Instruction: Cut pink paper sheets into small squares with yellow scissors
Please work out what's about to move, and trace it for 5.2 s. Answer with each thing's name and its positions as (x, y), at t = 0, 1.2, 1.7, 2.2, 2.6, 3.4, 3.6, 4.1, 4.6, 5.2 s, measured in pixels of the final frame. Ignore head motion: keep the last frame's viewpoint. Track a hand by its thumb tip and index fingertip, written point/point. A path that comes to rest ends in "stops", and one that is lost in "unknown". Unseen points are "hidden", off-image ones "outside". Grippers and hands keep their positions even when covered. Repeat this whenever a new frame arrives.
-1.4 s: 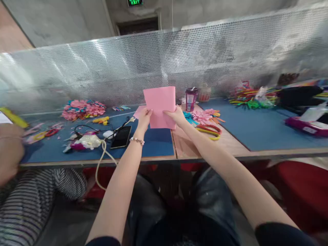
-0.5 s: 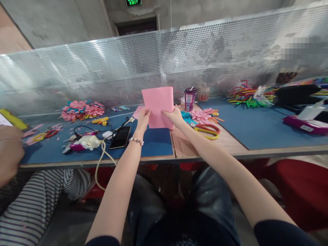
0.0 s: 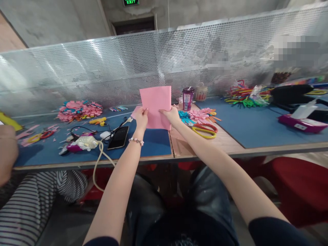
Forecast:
pink paper sheet: (156, 107) (155, 110) (156, 110) (157, 111) (158, 111) (159, 111) (159, 111) (161, 113) stops
right hand: (159, 111)/(162, 109) (164, 109)/(162, 109) (166, 107)/(164, 109) (167, 106)/(165, 108) (168, 104)/(167, 105) (168, 105)/(167, 107) (170, 103)/(168, 105) (173, 100)/(171, 101) (175, 99)/(173, 100) (177, 98)/(176, 99)

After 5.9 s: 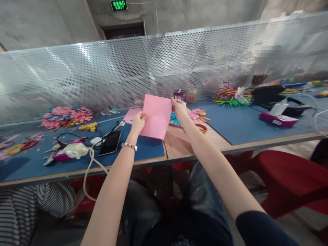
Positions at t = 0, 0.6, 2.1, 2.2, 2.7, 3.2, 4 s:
pink paper sheet: (156, 116) (150, 112) (143, 110) (143, 110) (143, 109) (144, 109) (146, 109)
left hand: (146, 114)/(146, 116) (138, 112)/(140, 113) (133, 111)/(134, 113) stops
right hand: (171, 97)/(171, 103) (159, 109)/(158, 112) (154, 119)/(153, 118) (153, 119)/(153, 118) (153, 119)/(153, 118) (154, 120)/(154, 119) (155, 123)/(154, 122)

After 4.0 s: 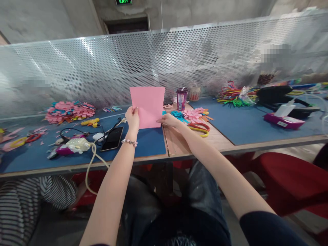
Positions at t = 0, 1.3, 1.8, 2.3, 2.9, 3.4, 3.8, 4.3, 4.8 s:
pink paper sheet: (148, 107) (140, 103) (142, 105) (152, 116) (153, 115) (157, 113) (158, 106) (161, 108) (153, 105)
right hand: (157, 121)/(156, 119) (157, 120)/(157, 119) (159, 117)/(158, 117) (159, 112)/(160, 108) (151, 121)/(152, 108) (171, 104)/(170, 106) (179, 98)/(178, 99) (181, 103)/(183, 103) (190, 127)/(194, 127)

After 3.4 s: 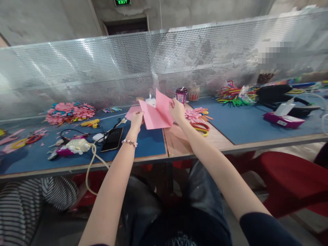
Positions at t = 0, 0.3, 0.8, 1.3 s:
pink paper sheet: (157, 113) (157, 106) (161, 108) (153, 105)
left hand: (143, 110)/(144, 111) (140, 112)/(140, 113) (148, 115)/(145, 112) (142, 113)/(141, 112)
right hand: (171, 104)/(170, 106) (179, 98)/(177, 99) (181, 103)/(183, 103) (190, 127)/(194, 127)

